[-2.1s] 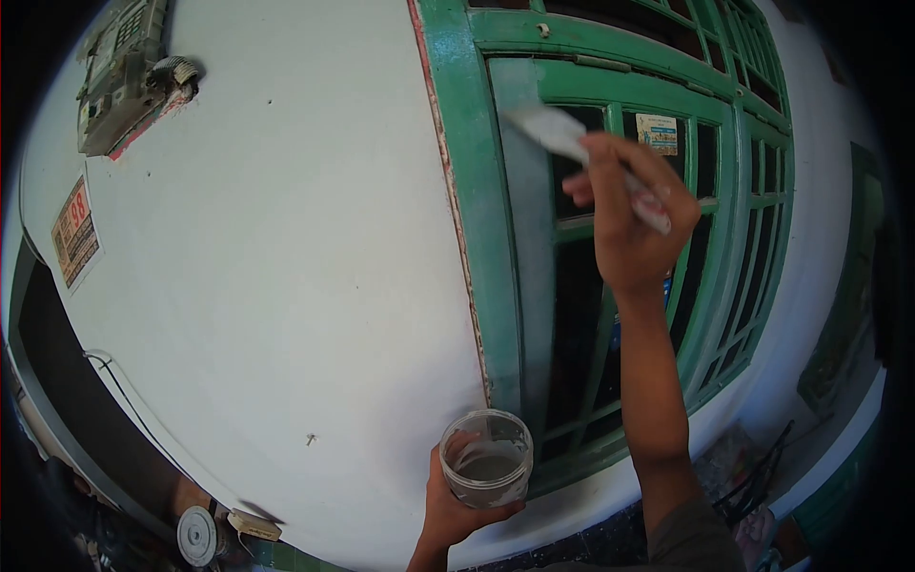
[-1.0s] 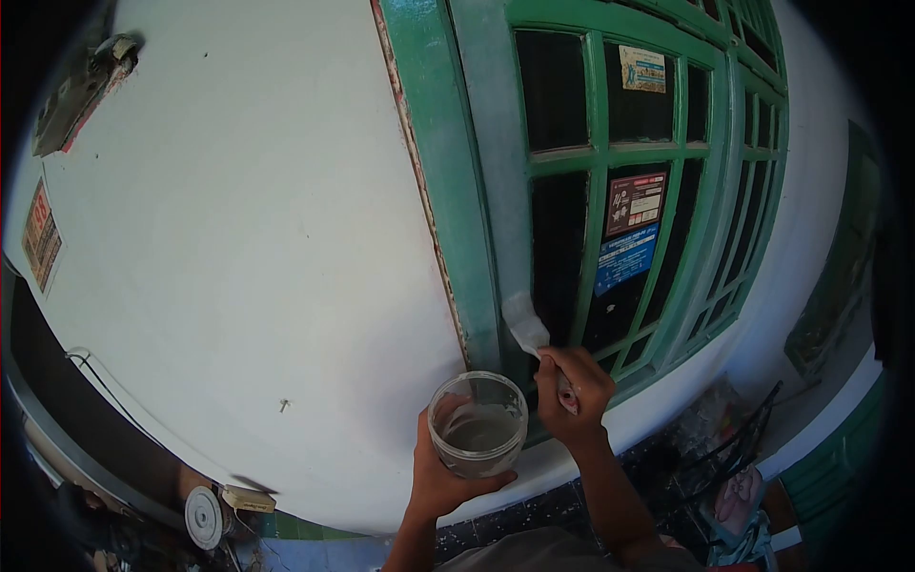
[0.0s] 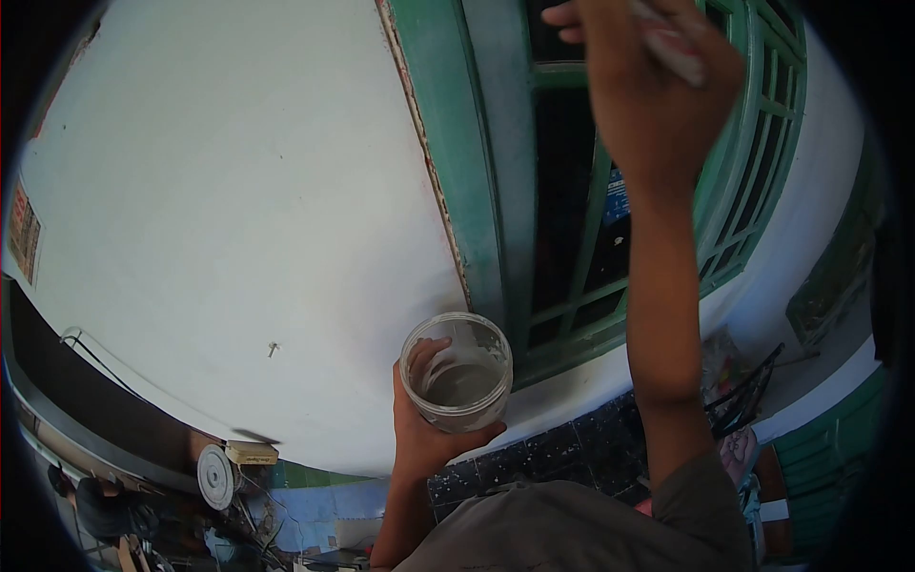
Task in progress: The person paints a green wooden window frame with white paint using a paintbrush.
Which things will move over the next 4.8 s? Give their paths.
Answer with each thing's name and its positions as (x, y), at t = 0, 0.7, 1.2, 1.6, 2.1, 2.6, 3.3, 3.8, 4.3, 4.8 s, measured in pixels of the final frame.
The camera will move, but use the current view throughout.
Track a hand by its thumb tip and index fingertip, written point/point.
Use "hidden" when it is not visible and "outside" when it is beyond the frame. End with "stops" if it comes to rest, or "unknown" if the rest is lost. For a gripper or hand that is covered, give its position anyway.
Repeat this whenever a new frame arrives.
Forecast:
white paintbrush: (650, 29) (540, 355) (576, 35) (544, 60) (534, 331) (531, 364) (623, 421) (592, 439) (602, 434) (599, 426)
clear plastic paint jar: (457, 375) (459, 369) (452, 371) (455, 372) (463, 378) (460, 400) (518, 418) (547, 431) (556, 428) (543, 414)
left hand: (504, 428)/(435, 345) (506, 423)/(439, 341) (504, 423)/(430, 344) (506, 425)/(434, 344) (507, 430)/(451, 353) (508, 448)/(449, 372) (530, 444)/(489, 385) (536, 446)/(527, 399) (545, 440)/(538, 400) (544, 433)/(513, 384)
right hand: outside (537, 344)/(539, 341) (555, 20)/(552, 26) (536, 80)/(537, 61) (535, 347)/(534, 335) (531, 375)/(530, 365) (643, 427)/(637, 417) (590, 440)/(589, 435) (599, 439)/(597, 430) (602, 457)/(599, 422)

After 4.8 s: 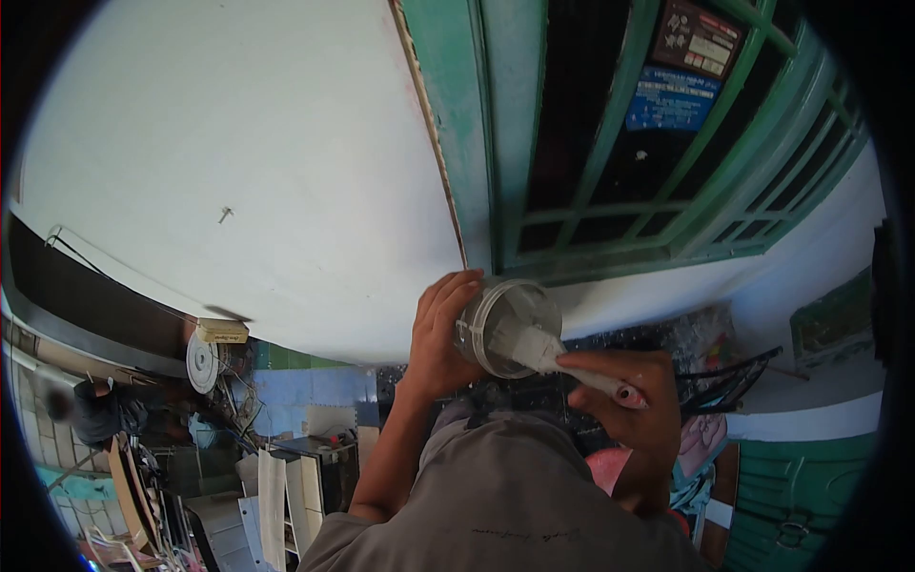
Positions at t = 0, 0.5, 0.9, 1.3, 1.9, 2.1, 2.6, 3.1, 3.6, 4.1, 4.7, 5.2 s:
white paintbrush: (566, 363) (548, 329) (533, 287) (514, 237) hidden hidden hidden hidden hidden hidden hidden hidden
clear plastic paint jar: (508, 327) (485, 297) (456, 257) (429, 219) outside outside outside outside outside outside outside outside
left hand: (507, 351)/(476, 282) (501, 340)/(448, 262) (487, 314)/(418, 224) (469, 288)/(392, 188) (413, 31)/outside outside outside (279, 3)/outside (266, 50)/outside (298, 43)/outside (314, 18)/outside (293, 26)/outside
right hand: (559, 405)/(568, 358) (549, 330)/(557, 322) (544, 281)/(542, 273) (517, 231)/(512, 219) unknown

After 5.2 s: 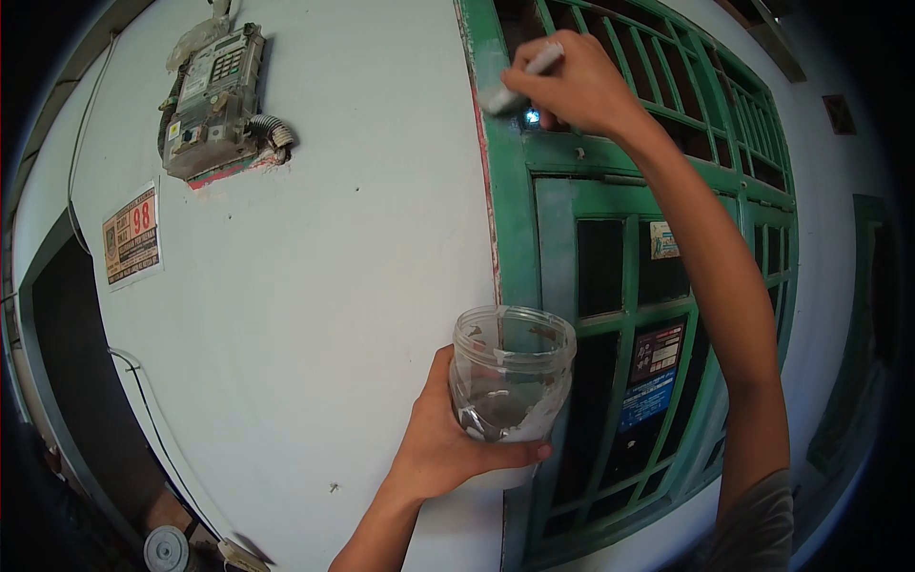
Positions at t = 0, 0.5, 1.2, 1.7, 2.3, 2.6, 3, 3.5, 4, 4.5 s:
white paintbrush: (520, 80) (513, 64) (551, 145) (548, 264) (527, 144) (550, 297) (529, 174) (486, 39) (513, 107) (548, 250)
clear plastic paint jar: (510, 392) (513, 395) (500, 405) (492, 408) (489, 409) (477, 410) (481, 414) (469, 409) (476, 411) (486, 424)
left hand: (549, 450)/(491, 348) (552, 452)/(493, 353) (537, 460)/(483, 364) (529, 465)/(479, 368) (521, 468)/(474, 368) (510, 473)/(462, 366) (516, 478)/(462, 368) (509, 474)/(448, 366) (516, 480)/(456, 372) (523, 492)/(468, 383)
right hand: (508, 78)/(527, 89) (510, 54)/(526, 69) (533, 150)/(542, 155) (540, 260)/(551, 262) (509, 148)/(520, 142) (542, 293)/(551, 292) (518, 160)/(541, 175) outside/(506, 10) (507, 103)/(517, 111) (537, 246)/(551, 250)

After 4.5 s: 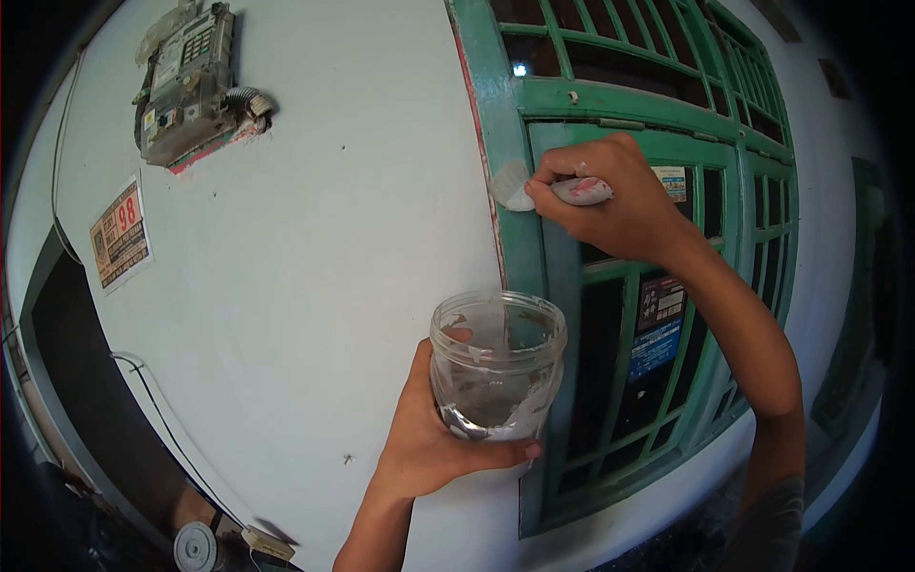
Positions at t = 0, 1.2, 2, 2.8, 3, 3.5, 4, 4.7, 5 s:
white paintbrush: (548, 192) (530, 96) outside (592, 264) (657, 376) (626, 517) (641, 528) (639, 531) (616, 539)
clear plastic paint jar: (496, 379) (409, 442) (408, 442) (482, 453) (516, 485) (567, 520) (585, 533) (581, 544) (569, 547)
left hand: (540, 450)/(474, 336) (462, 510)/(377, 407) (467, 506)/(375, 403) (534, 514)/(451, 421) (550, 530)/(486, 456) (585, 567)/(540, 519) (608, 567)/(558, 520) (591, 568)/(555, 522) (575, 566)/(547, 520)
right hand: (536, 188)/(551, 192) (518, 80)/(535, 98) outside (587, 268)/(592, 267) (656, 377)/(654, 369) (642, 513)/(637, 514) (637, 530)/(634, 522) (647, 533)/(640, 526) (617, 536)/(617, 533)

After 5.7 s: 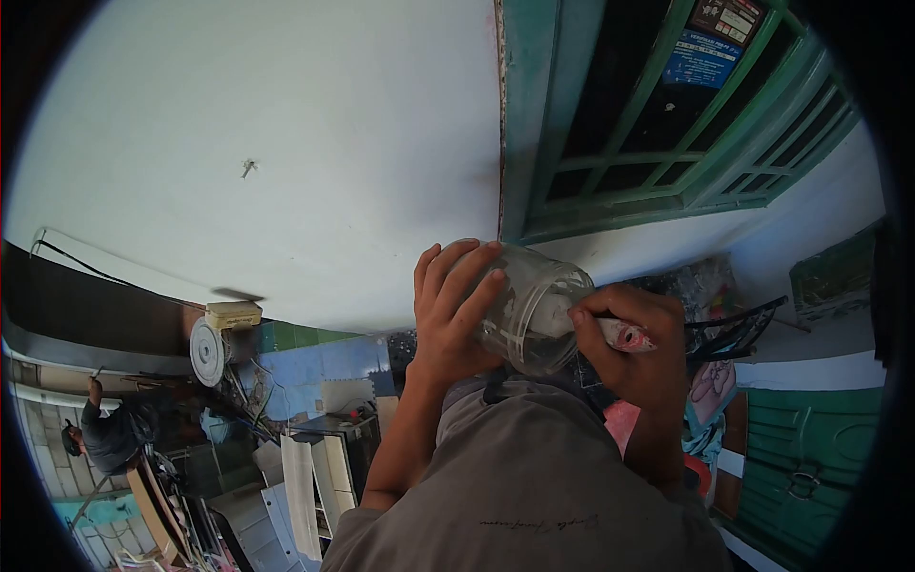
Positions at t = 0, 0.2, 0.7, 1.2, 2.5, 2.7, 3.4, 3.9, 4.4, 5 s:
white paintbrush: (589, 325) (573, 320) (596, 309) (616, 265) (669, 193) (673, 200) (655, 194) (688, 156) (699, 133) (741, 85)
clear plastic paint jar: (532, 309) (517, 305) (524, 287) (545, 251) (583, 195) (589, 200) (556, 190) (563, 153) (579, 133) (591, 100)
left hand: (530, 330)/(503, 266) (527, 328)/(479, 260) (533, 321)/(480, 246) (563, 296)/(504, 208) (593, 241)/(538, 155) (594, 240)/(544, 150) (579, 237)/(513, 155) (601, 211)/(522, 110) (614, 195)/(535, 88) (629, 176)/(548, 62)
right hand: (579, 317)/(585, 314) (564, 328)/(572, 318) (595, 301)/(599, 297) (597, 264)/(604, 254) (701, 176)/(668, 174) (706, 177)/(680, 183) (659, 187)/(661, 182) (698, 140)/(685, 135) (716, 116)/(705, 117) (763, 70)/(751, 71)

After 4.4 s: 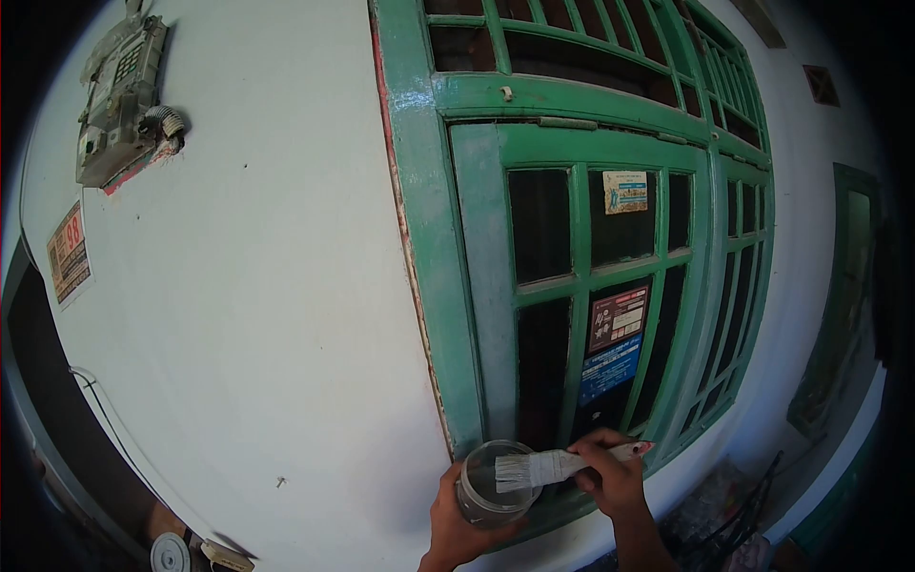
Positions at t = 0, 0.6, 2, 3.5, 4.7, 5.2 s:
white paintbrush: (575, 462) (594, 420) (706, 114) (663, 105) (643, 94) (712, 111)
clear plastic paint jar: (497, 485) (500, 466) (503, 473) (512, 485) (545, 491) (519, 502)
left hand: (524, 517)/(468, 461) (527, 506)/(474, 444) (533, 516)/(483, 452) (545, 527)/(490, 462) (575, 529)/(520, 467) (545, 542)/(496, 476)
right hand: (587, 444)/(579, 448) (610, 397)/(603, 402) (692, 100)/(698, 102) (659, 88)/(657, 92) (626, 80)/(626, 83) (696, 96)/(697, 102)

